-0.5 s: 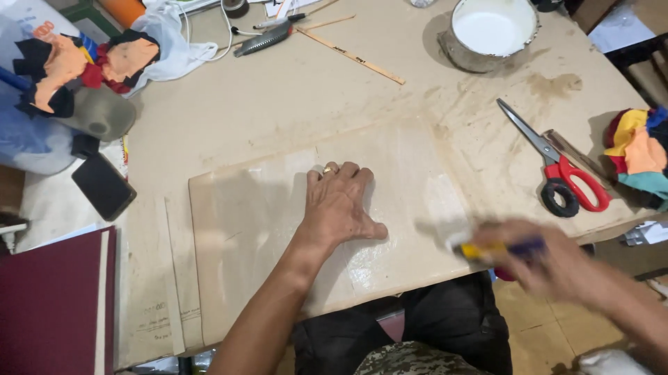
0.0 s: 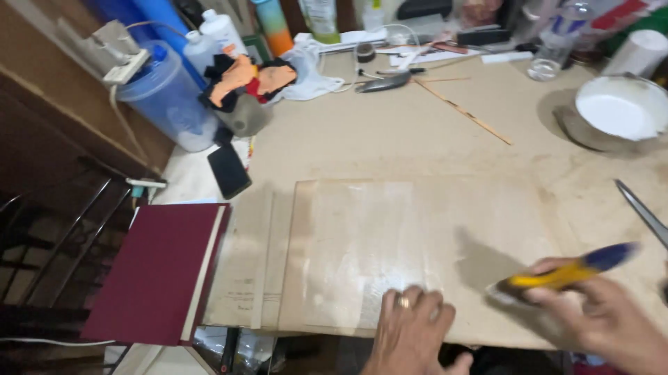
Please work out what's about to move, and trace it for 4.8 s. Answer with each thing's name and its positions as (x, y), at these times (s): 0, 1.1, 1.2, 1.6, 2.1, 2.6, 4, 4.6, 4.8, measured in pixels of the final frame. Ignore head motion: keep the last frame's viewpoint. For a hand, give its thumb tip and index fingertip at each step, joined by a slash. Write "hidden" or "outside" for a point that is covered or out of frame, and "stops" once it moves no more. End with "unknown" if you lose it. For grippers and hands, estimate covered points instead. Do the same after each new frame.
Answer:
paintbrush with yellow and blue handle: (553, 278) (312, 197) (308, 171) (275, 347) outside outside stops
cream rectangular cardboard sheet: hidden hidden hidden hidden hidden hidden hidden (530, 310) (518, 282)
right hand: (535, 294)/(528, 280) (323, 208)/(318, 206) (316, 186)/(314, 178) (294, 351)/(289, 341) (667, 161)/outside (573, 233)/(563, 223) unknown

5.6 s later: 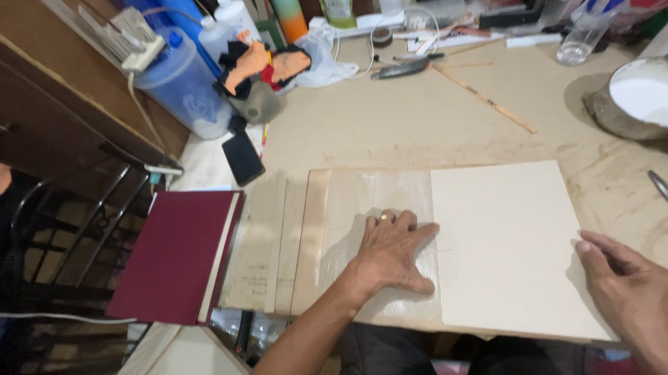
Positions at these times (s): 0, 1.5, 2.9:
left hand: (427, 291)/(436, 230) (428, 291)/(433, 232) (330, 230)/(318, 214)
right hand: (583, 243)/(582, 235) (558, 249)/(569, 241) (583, 216)/(569, 206)

